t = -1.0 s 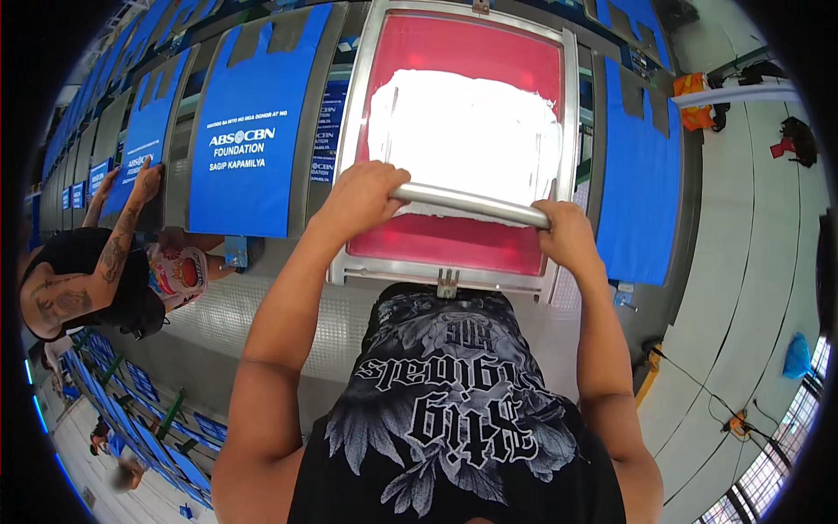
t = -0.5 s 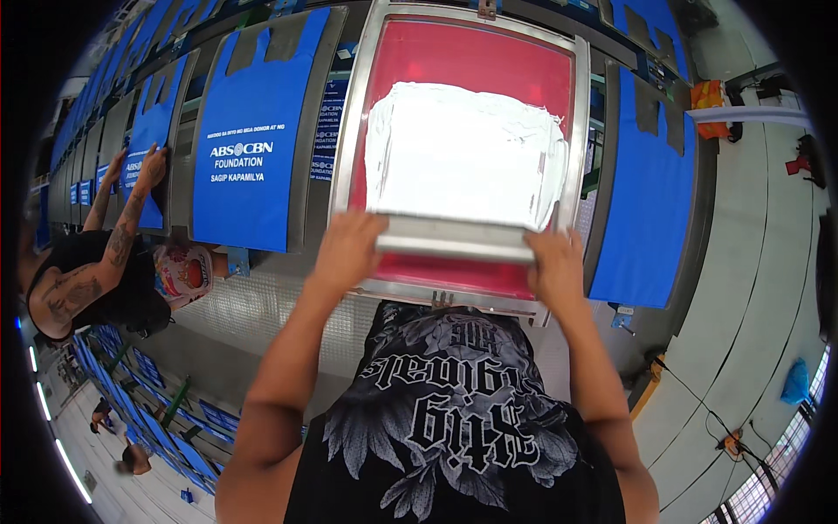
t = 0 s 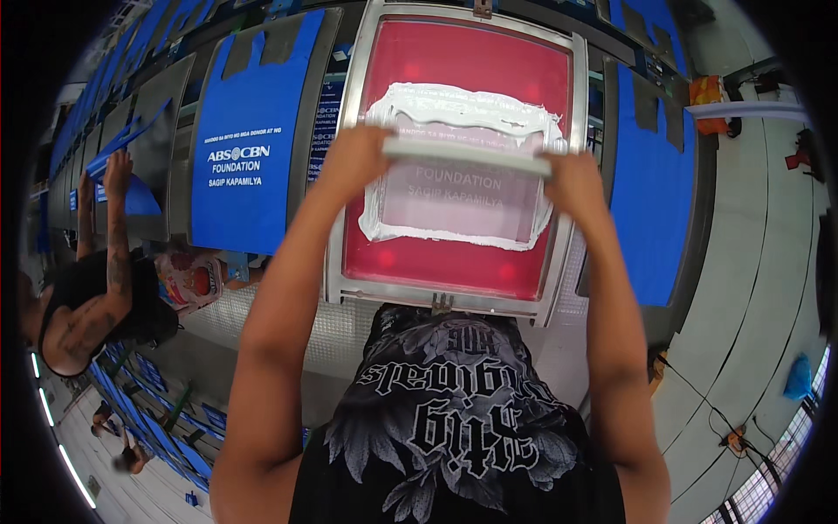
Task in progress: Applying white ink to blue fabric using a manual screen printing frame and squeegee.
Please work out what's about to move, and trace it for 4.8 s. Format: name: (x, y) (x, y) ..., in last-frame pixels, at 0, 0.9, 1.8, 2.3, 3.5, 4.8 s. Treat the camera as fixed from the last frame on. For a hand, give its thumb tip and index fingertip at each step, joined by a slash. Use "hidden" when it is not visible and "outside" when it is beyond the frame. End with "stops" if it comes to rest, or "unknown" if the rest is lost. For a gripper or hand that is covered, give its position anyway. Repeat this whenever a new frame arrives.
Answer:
metal squeegee: (465, 156) (463, 147) (457, 80) (445, 264) (643, 249) (641, 250)
screen printing frame with red mesh: (463, 160) (463, 160) (459, 158) (460, 153) (633, 210) (641, 220)
left hand: (396, 157)/(389, 136) (399, 151)/(398, 133) (450, 322)/(443, 338) (448, 310)/(437, 329) (559, 243)/(543, 224) (559, 240)/(538, 220)
right hand: (553, 182)/(539, 162) (540, 174)/(531, 156) (533, 103)/(514, 80) (495, 287)/(487, 265) (685, 274)/(685, 259) (684, 265)/(683, 251)

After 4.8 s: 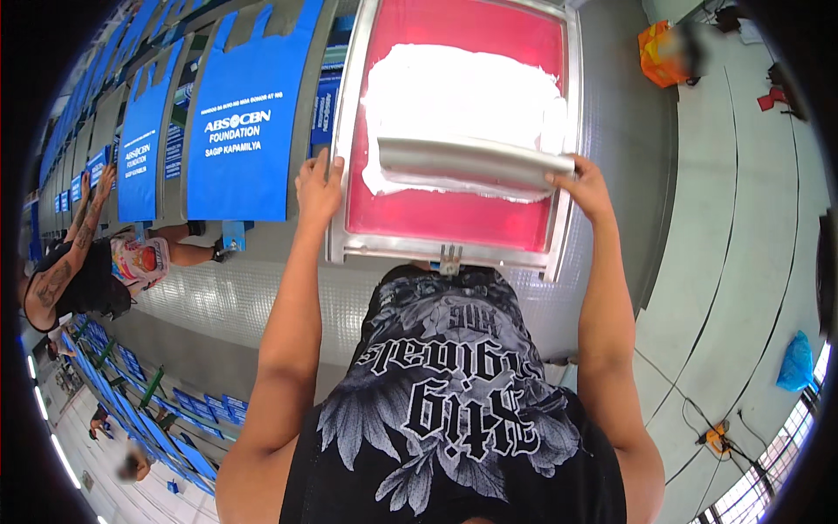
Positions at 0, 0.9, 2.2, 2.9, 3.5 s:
metal squeegee: (474, 162) (463, 213) (474, 108) (468, 48) (468, 207)
screen printing frame with red mesh: (461, 124) (471, 106) (471, 106) (459, 117) (465, 115)
left hand: (341, 163)/(321, 149) (387, 219)/(396, 197) (408, 106)/(410, 90) (451, 275)/(445, 292) (463, 271)/(453, 292)
right hand: (551, 174)/(555, 160) (541, 235)/(530, 209) (547, 135)/(536, 118) (542, 68)/(526, 51) (514, 228)/(502, 208)

